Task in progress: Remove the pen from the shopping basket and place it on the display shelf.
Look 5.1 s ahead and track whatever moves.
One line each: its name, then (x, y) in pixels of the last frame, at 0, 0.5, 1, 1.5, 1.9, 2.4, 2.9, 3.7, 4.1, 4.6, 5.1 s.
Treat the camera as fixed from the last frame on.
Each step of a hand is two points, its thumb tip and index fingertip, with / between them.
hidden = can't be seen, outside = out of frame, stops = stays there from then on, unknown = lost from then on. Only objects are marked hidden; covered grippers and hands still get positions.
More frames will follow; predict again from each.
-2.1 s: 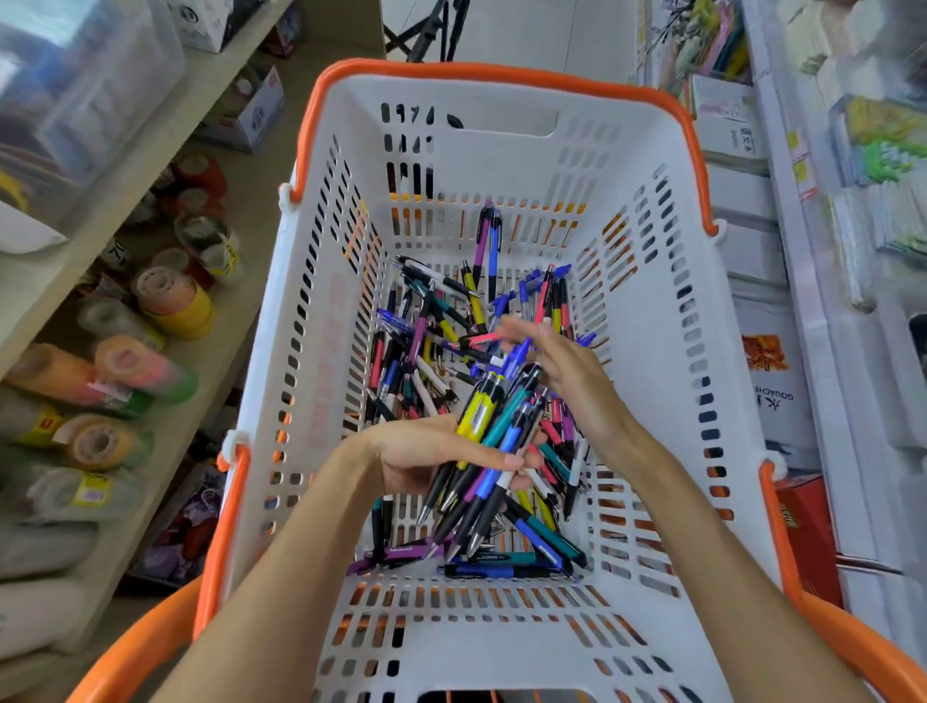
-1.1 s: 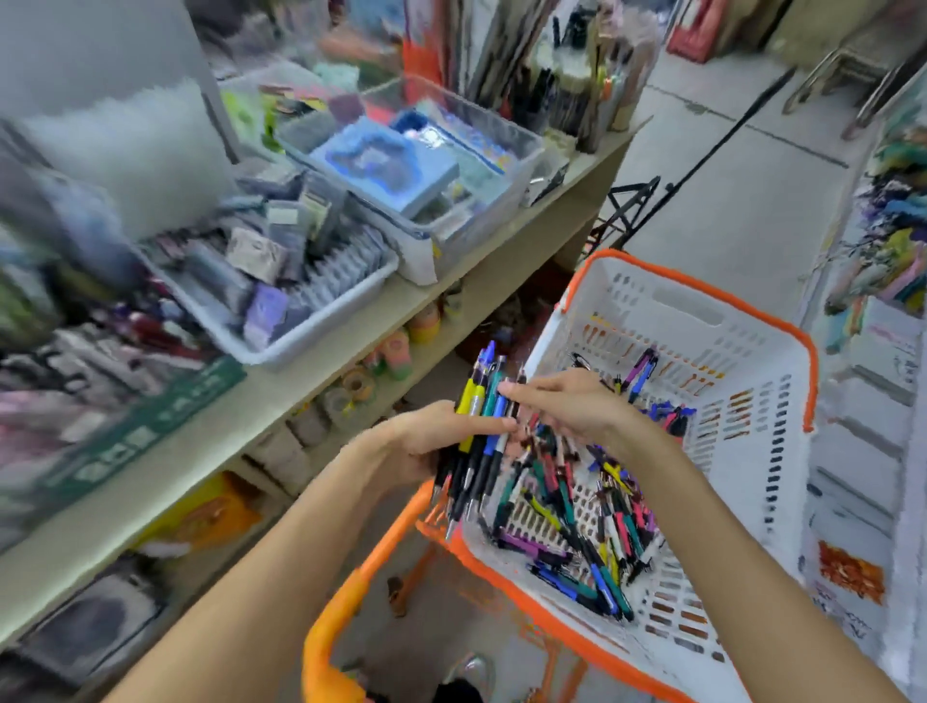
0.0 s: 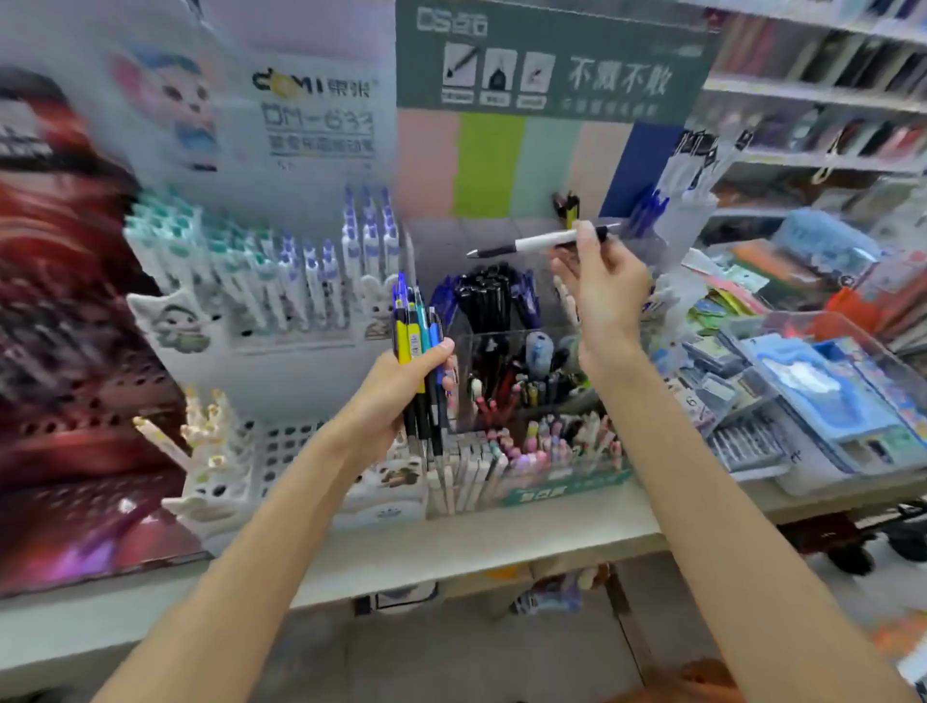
bunch of assorted pens: (420, 370) (425, 334) (417, 326) (408, 331) (403, 322) (408, 326) (447, 326) (405, 307) (404, 311) (416, 307) (399, 300)
white pen with black grip: (543, 241) (434, 223) (422, 230) (422, 230) (422, 230) hidden hidden hidden hidden hidden hidden
blue pen with black grip: (436, 362) (446, 321) (439, 326) (489, 230) (444, 215) (424, 225) (424, 225) (424, 225) (424, 225) (424, 225) hidden
purple pen with black grip: hidden hidden hidden hidden (430, 337) (434, 325) (481, 332) (503, 181) (437, 195) (436, 204) (436, 204)
white pen with black grip: hidden hidden hidden hidden hidden hidden hidden (423, 275) (422, 276) (438, 279) (501, 168)
teal pen with black grip: (424, 341) (430, 301) (419, 295) (416, 296) (410, 287) (412, 285) (450, 290) (415, 272) (413, 273) (427, 273) (417, 264)
clear pen with blue cap: (401, 304) (399, 283) (397, 262) (393, 266) (386, 258) (385, 261) (420, 268) (384, 244) stops
left hand: (457, 343)/(457, 363) (462, 309)/(463, 328) (441, 303)/(459, 314) (439, 301)/(452, 306) (430, 288)/(432, 295) (430, 292)/(444, 305) (466, 295)/(485, 303) (427, 273)/(447, 276) (427, 280)/(446, 284) (440, 279)/(462, 283) (431, 276)/(442, 270)
right hand: (579, 230)/(563, 239) (412, 208)/(430, 193) (438, 237)/(439, 251) (531, 190)/(525, 182) (435, 175)/(442, 161) (410, 190)/(421, 194) (493, 285)/(494, 295) (485, 204)/(489, 204) (431, 218)/(441, 213) (435, 217)/(439, 242) (533, 139)/(522, 135)

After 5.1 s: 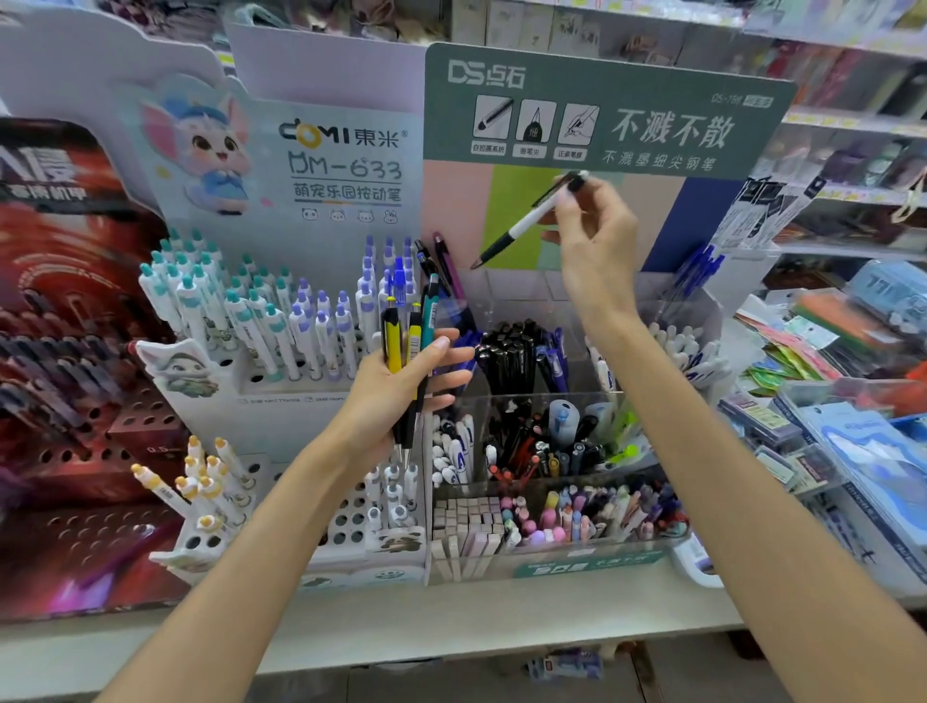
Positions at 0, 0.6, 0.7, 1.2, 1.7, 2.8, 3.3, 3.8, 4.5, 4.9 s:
bunch of assorted pens: (407, 359) (396, 370) (402, 370) (406, 366) (401, 375) (453, 358) (462, 358) hidden hidden hidden
white pen with black grip: (527, 222) (437, 276) hidden hidden hidden hidden hidden hidden hidden hidden
teal pen with black grip: (427, 326) (417, 337) (425, 334) (508, 217) (443, 275) (452, 274) (452, 274) (452, 274) (452, 274) hidden
yellow pen with black grip: hidden hidden hidden (415, 368) (407, 375) (634, 261) (622, 287) stops
clear pen with blue cap: (400, 297) (388, 308) (395, 308) (404, 307) (398, 308) (462, 332) (472, 336) (551, 317) (710, 281) (709, 283)
yellow pen with black grip: hidden hidden hidden (398, 361) (394, 357) (446, 358) (452, 365) (488, 374) (541, 338) (626, 222)
left hand: (443, 336)/(456, 328) (432, 346)/(449, 345) (439, 344)/(456, 343) (443, 335)/(461, 353) (432, 340)/(433, 362) (470, 332)/(496, 341) (481, 338)/(502, 343) (507, 329)/(541, 340) (555, 311)/(561, 286) (619, 212)/(604, 190)
right hand: (564, 194)/(553, 188) (442, 257)/(450, 266) (431, 268)/(441, 291) (559, 168)/(556, 170) (440, 246)/(448, 240) (639, 245)/(643, 242) (641, 219)/(633, 225) (578, 279)/(569, 283) (700, 279)/(712, 288) (719, 299)/(747, 295)

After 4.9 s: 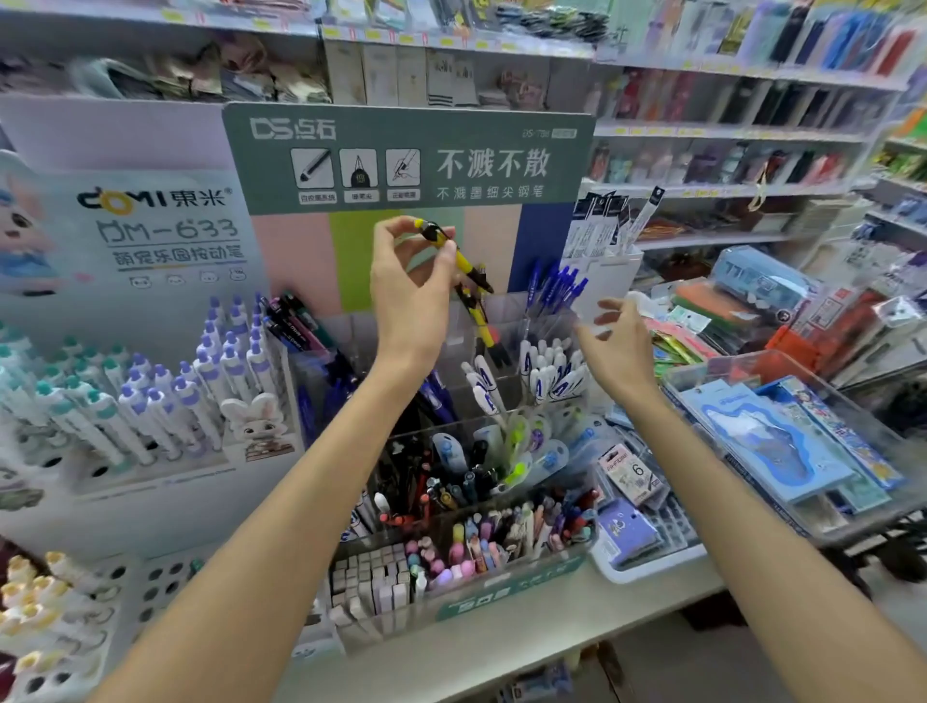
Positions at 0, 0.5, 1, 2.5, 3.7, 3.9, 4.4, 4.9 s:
yellow pen with black grip: (455, 255) (480, 307) (483, 320) hidden hidden hidden hidden hidden
left hand: (449, 246)/(428, 228) (481, 287)/(465, 276) (633, 488)/(631, 469) outside outside outside outside outside
right hand: (574, 310)/(600, 302) (599, 371)/(598, 357) (690, 594)/(677, 592) outside outside outside outside outside

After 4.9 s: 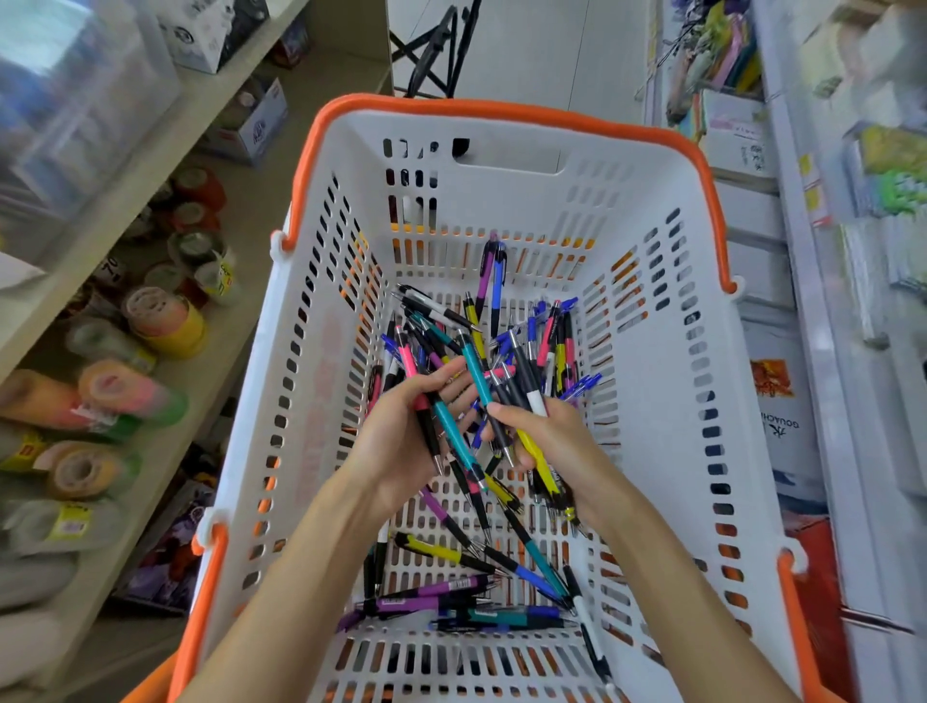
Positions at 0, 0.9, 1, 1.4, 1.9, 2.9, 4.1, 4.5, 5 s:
bunch of pink, teal and other pens: (432, 406) (433, 398) (417, 382) (490, 415) (464, 383) (423, 397) (423, 360) (366, 344) (445, 373)
bunch of yellow, white and pink pens: (533, 428) (528, 426) (549, 425) (570, 435) (588, 434) (540, 436) (526, 432) (567, 443) (580, 375)
left hand: (447, 378)/(475, 360) (451, 358)/(489, 357) (440, 360)/(450, 355) (472, 421)/(482, 369) (478, 393)/(467, 403) (438, 363)/(464, 376) (453, 359)/(478, 368) (398, 328)/(418, 352) (482, 374)/(496, 405)
right hand: (489, 401)/(481, 416) (466, 416)/(483, 413) (483, 412)/(494, 408) (494, 430)/(508, 431) (521, 397)/(507, 407) (506, 378)/(511, 423) (501, 389)/(489, 411) (527, 402)/(521, 410) (543, 348)/(528, 385)

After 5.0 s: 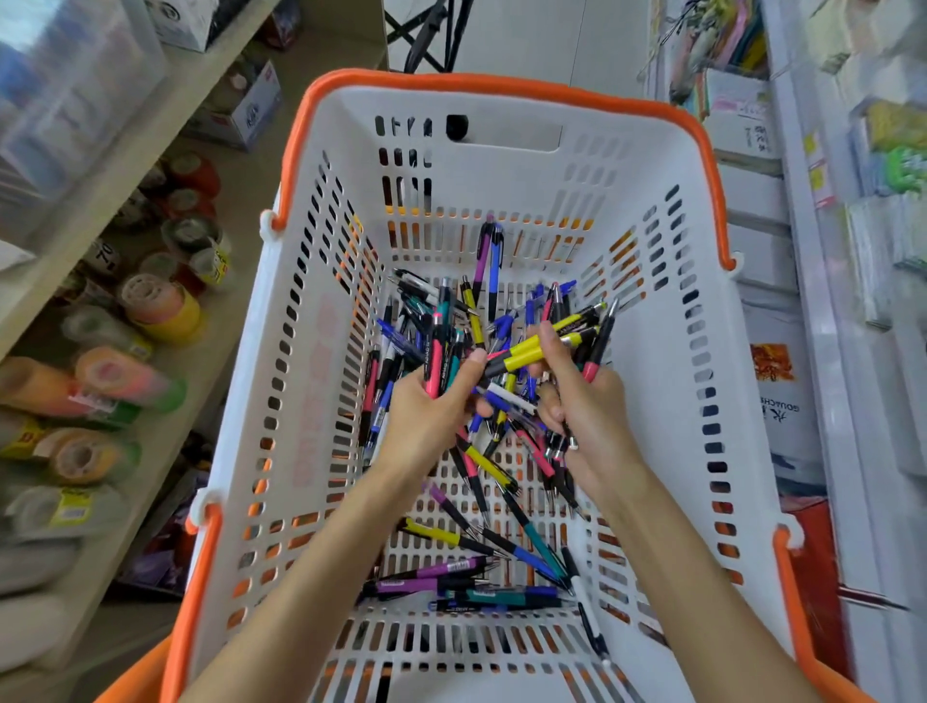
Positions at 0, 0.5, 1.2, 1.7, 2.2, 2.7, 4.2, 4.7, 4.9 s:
bunch of pink, teal and other pens: (440, 355) (471, 424) (421, 373) (372, 347) (367, 338) (449, 427) (302, 375) hidden hidden
bunch of yellow, white and pink pens: (577, 355) (552, 403) (505, 438) (488, 339) (541, 361) (521, 442) hidden hidden hidden
left hand: (478, 355)/(492, 386) (526, 418)/(515, 457) (491, 366)/(470, 401) (417, 323)/(432, 352) (404, 312)/(416, 355) (515, 407)/(500, 465) (359, 295)/(367, 307) unknown
right hand: (539, 328)/(525, 366) (492, 387)/(523, 430) (468, 407)/(455, 430) (567, 319)/(502, 332) (555, 324)/(524, 350) (510, 405)/(505, 441) (491, 275)/(426, 351) unknown

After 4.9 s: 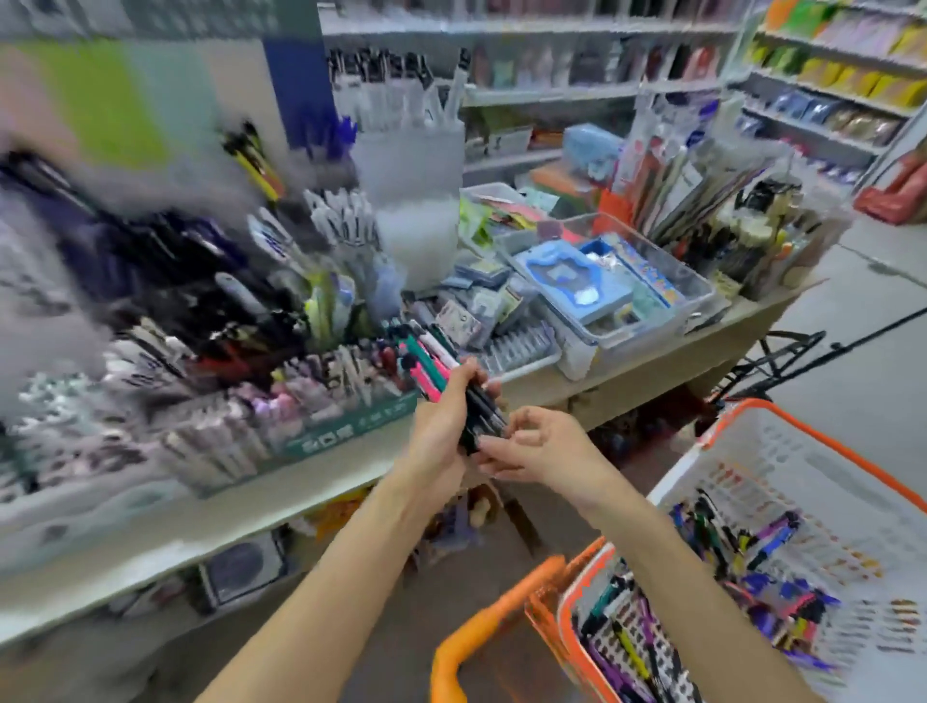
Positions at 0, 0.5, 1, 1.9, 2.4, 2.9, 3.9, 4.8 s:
bunch of pink, teal and other pens: (449, 384) (174, 352) (101, 290) outside (16, 233) outside (47, 205) (130, 216)
teal pen with black grip: hidden (244, 318) (194, 285) (89, 171) (92, 179) (95, 186) stops
white pen with black grip: (442, 352) (198, 317) (122, 265) (16, 217) (44, 209) (58, 128) hidden (44, 172)
yellow pen with black grip: hidden hidden (101, 245) hidden hidden outside (90, 181) (274, 155)
left hand: (478, 362)/(488, 381) (216, 336)/(245, 349) (135, 268)/(170, 284) (30, 219)/(57, 222) (47, 210)/(83, 217) (13, 209)/(51, 223) (68, 181)/(98, 182) (159, 199)/(185, 202)
right hand: (479, 446)/(505, 438) (221, 293)/(238, 321) (162, 234)/(170, 251) (49, 172)/(72, 170) (31, 180)/(60, 199) (53, 110)/(73, 105) (86, 166)/(107, 176) (271, 147)/(283, 149)

